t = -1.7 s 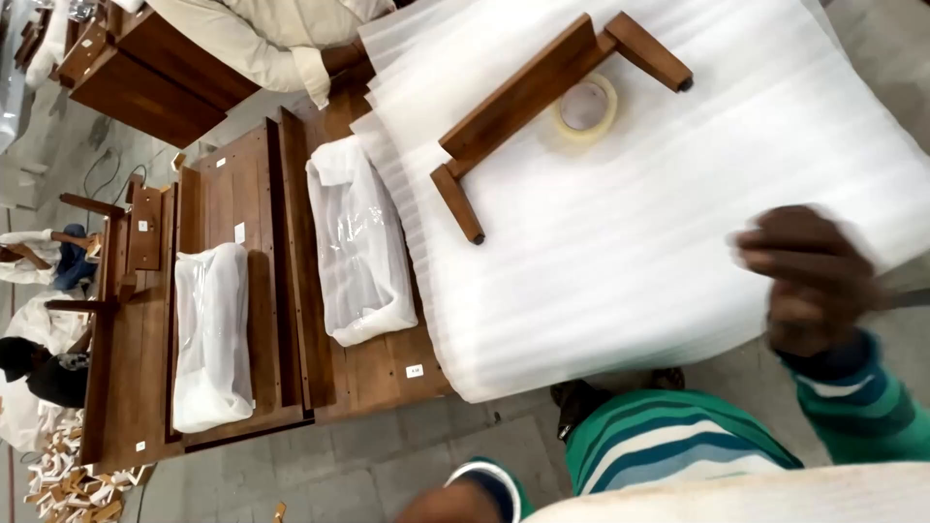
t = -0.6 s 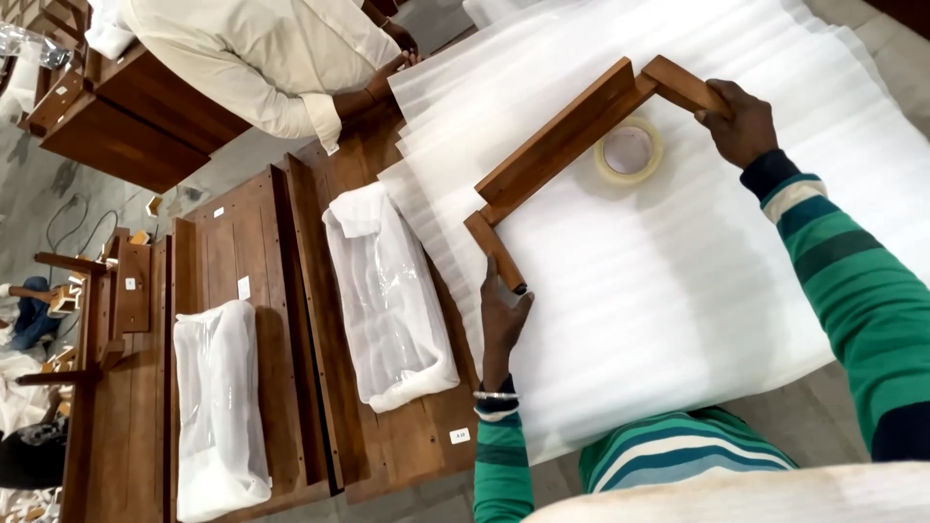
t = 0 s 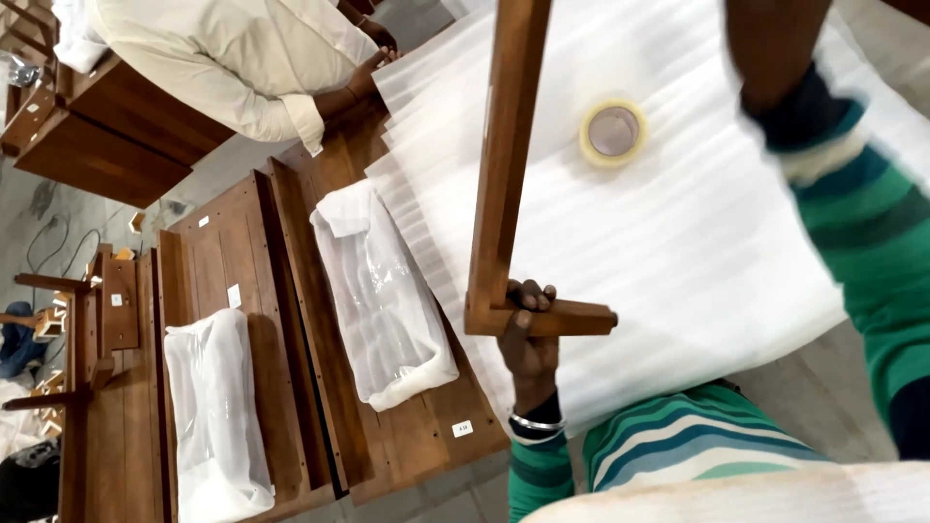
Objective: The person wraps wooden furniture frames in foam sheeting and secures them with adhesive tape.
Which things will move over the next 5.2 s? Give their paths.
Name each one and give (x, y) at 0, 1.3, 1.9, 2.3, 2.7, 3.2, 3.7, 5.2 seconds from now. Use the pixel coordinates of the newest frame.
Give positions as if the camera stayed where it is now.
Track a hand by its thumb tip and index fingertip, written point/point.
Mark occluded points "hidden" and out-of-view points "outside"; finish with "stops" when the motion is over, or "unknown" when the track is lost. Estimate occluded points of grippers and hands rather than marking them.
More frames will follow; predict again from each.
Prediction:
U-shaped wooden frame with label: (509, 123) (625, 233) (640, 223) (655, 215) (668, 208) (686, 205) (681, 211) (690, 220)
U-shaped dark wooden frame: hidden hidden hidden (571, 107) (582, 146) (597, 155) (598, 156) (619, 176)
roll of adhesive tape: (613, 132) (613, 132) (613, 132) (613, 132) (613, 132) (613, 132) (613, 132) (603, 109)
left hand: (533, 312)/(522, 286) (566, 331)/(514, 302) (560, 299)/(500, 278) (552, 303)/(498, 288) (543, 302)/(490, 294) (549, 300)/(500, 287) (549, 302)/(500, 288) (531, 276)/(500, 265)
right hand: (718, 6)/outside (679, 238)/(627, 227) (749, 179)/(769, 146) (770, 176)/(773, 150) (790, 166)/(786, 150) (780, 164)/(777, 146) (798, 108)/(821, 85) (598, 97)/(594, 82)

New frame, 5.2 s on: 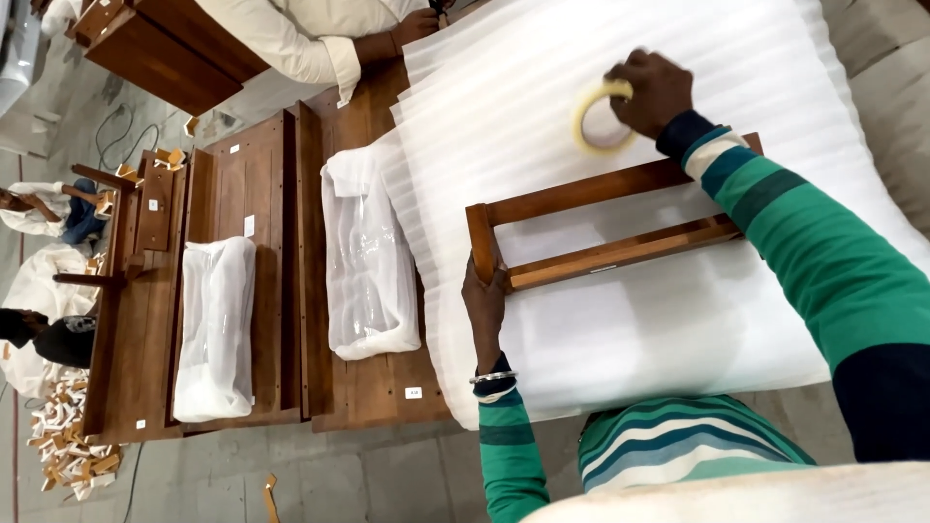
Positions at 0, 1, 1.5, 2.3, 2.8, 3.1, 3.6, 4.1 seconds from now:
U-shaped dark wooden frame: (610, 186) (603, 181) (603, 181) (573, 68) (569, 60) (437, 170) stops
roll of adhesive tape: (604, 118) (540, 283) (509, 425) (562, 457) (564, 462) (529, 483) (499, 475) (492, 480)
white foam sheet: (639, 211) (639, 211) (639, 211) (639, 211) (639, 211) (639, 211) (579, 206) (612, 262)
left hand: (504, 263)/(481, 246) (522, 283)/(528, 252) (520, 335)/(515, 304) (578, 354)/(560, 334) (566, 357)/(552, 341) (474, 389)/(443, 400) (472, 388)/(449, 383) (477, 391)/(475, 390)
right hand: (612, 101)/(611, 85) (560, 269)/(537, 231) (593, 318)/(572, 270) (596, 76)/(577, 57) (592, 78)/(582, 43) (612, 141)/(605, 105) (671, 199)/(670, 162) (705, 282)/(715, 254)

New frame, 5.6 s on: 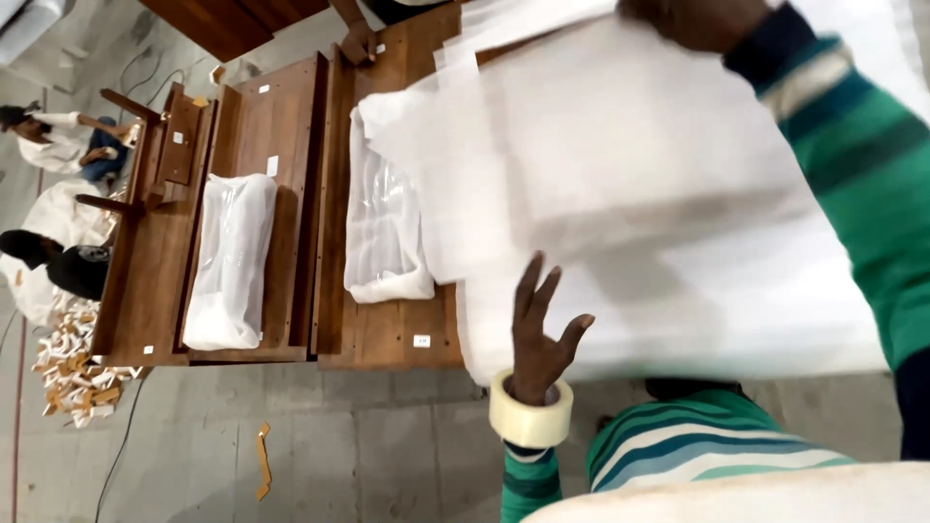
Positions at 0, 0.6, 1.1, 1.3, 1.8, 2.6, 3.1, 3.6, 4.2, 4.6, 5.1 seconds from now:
U-shaped wooden frame with label: (654, 221) (654, 221) (667, 210) (671, 211) (687, 255) (671, 262) (678, 286) (678, 286) (653, 300) (684, 292) (679, 296)
roll of adhesive tape: (530, 411) (494, 473) (550, 496) (558, 498) (555, 491) (549, 496) (525, 492) (501, 443) (496, 507) (498, 511) (501, 517)
white foam sheet: hidden (651, 279) (671, 270) (674, 274) (675, 279) (686, 284) (695, 250) (678, 256) (657, 334) (670, 327) (664, 322)
left hand: (600, 327)/(568, 272) (589, 396)/(590, 387) (623, 445)/(620, 447) (624, 442)/(623, 443) (627, 446)/(631, 439) (627, 449)/(631, 435) (592, 396)/(610, 372) (566, 319)/(571, 297) (600, 491)/(605, 482) (603, 490)/(607, 481) (602, 481)/(612, 471)

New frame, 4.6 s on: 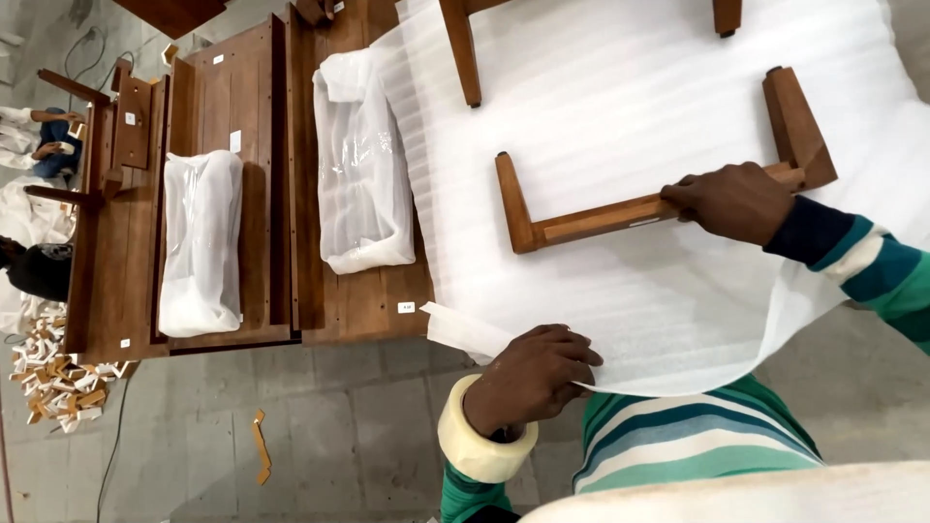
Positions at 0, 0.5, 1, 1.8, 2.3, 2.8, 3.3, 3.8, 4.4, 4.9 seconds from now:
U-shaped dark wooden frame: (462, 51) (462, 51) (462, 51) outside outside (635, 115) (622, 120) (632, 104) (634, 99) (643, 96)
roll of adhesive tape: (485, 433) (488, 437) (457, 354) (449, 231) (442, 228) (446, 221) (444, 234) (439, 293) (473, 299) (483, 297)
white foam sheet: (639, 247) (633, 242) (632, 180) (615, 140) (621, 148) (652, 176) stops
left hand: (583, 400)/(586, 391) (581, 391)/(589, 380) (514, 224)/(513, 208) (508, 169)/(492, 166) (500, 170)/(492, 166) (504, 169)/(509, 172) (495, 182)/(503, 169) (474, 201)/(471, 181) (515, 209)/(493, 182) (520, 206)/(492, 180)
right hand: (682, 218)/(669, 195) (674, 217)/(662, 194) (799, 193)/(787, 161) (611, 6)/outside outside (673, 123)/(648, 91) (681, 123)/(660, 81) (804, 148)/(810, 120) (797, 143)/(812, 118) (822, 129)/(826, 117)

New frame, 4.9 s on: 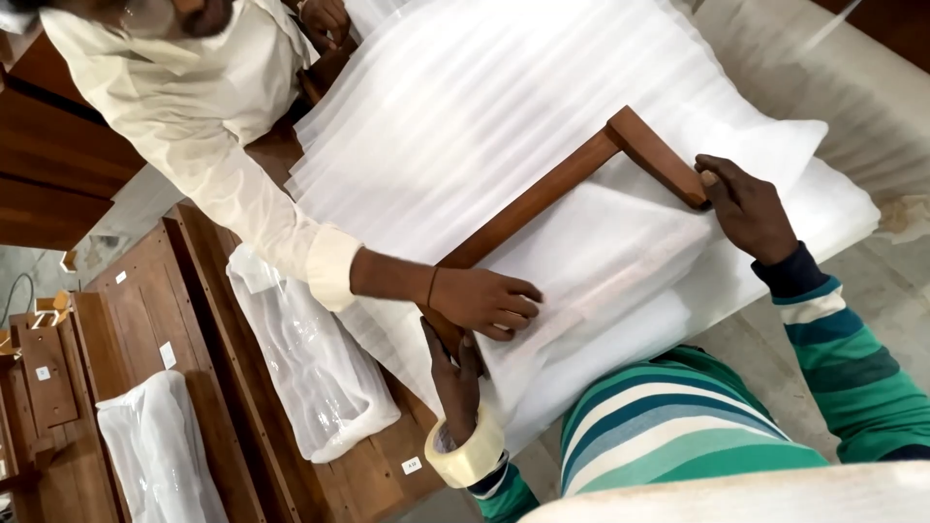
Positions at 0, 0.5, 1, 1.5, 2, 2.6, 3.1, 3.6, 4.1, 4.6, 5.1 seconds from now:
U-shaped dark wooden frame: (535, 200) (532, 199) (527, 202) (534, 202) (528, 198) (513, 205) (518, 209) (514, 210) (516, 206) (531, 192) (532, 195)
roll of adhesive tape: (466, 447) (465, 442) (465, 438) (463, 425) (462, 414) (457, 427) (460, 424) (457, 421) (463, 426) (471, 420) (471, 433)
white foam sheet: (581, 225) (581, 225) (581, 225) (562, 233) (554, 236) (555, 227) (555, 225) (553, 219) (558, 211) stops
left hand: (465, 336)/(426, 315) (471, 331)/(426, 312) (476, 319)/(414, 308) (465, 313)/(420, 290) (466, 312)/(423, 294) (467, 315)/(410, 303) (462, 312)/(403, 308) (455, 321)/(415, 312) (467, 320)/(420, 313) (483, 313)/(424, 303) (481, 320)/(424, 309)
right hand: (704, 176)/(702, 159) (691, 187)/(707, 165) (557, 295)/(522, 258) (544, 250)/(536, 230) (534, 235)/(537, 220) (673, 131)/(651, 117) (648, 122)/(634, 100) (658, 108)/(669, 100) (620, 180)/(625, 126) (644, 160)/(651, 99) (644, 75)/(649, 38)

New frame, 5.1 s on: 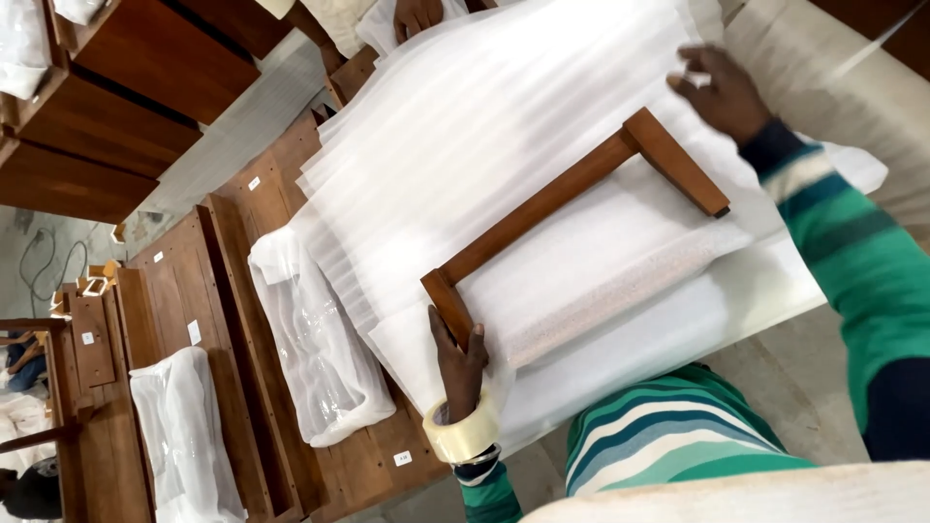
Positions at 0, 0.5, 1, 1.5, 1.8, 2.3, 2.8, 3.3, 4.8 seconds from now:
roll of adhesive tape: (461, 430) (469, 460) (438, 368) (498, 434) (514, 423) (497, 425) (534, 416) (513, 351) (561, 246)
white foam sheet: (567, 218) (560, 186) (573, 214) (579, 257) (567, 256) (569, 254) (574, 235) (592, 247) (592, 247)
left hand: (480, 323)/(429, 307) (475, 346)/(429, 324) (462, 240)/(402, 207) (536, 339)/(540, 325) (547, 334)/(551, 323) (522, 329)/(516, 314) (575, 333)/(567, 295) (544, 231)/(534, 214) (521, 235)/(522, 230)
right hand: (666, 95)/(675, 58) (645, 18)/outside (761, 178)/(741, 168) (781, 211)/(776, 187) (597, 325)/(560, 301) (584, 285)/(582, 287) (572, 305)/(565, 295) (565, 276)/(557, 261) (577, 275)/(587, 234)

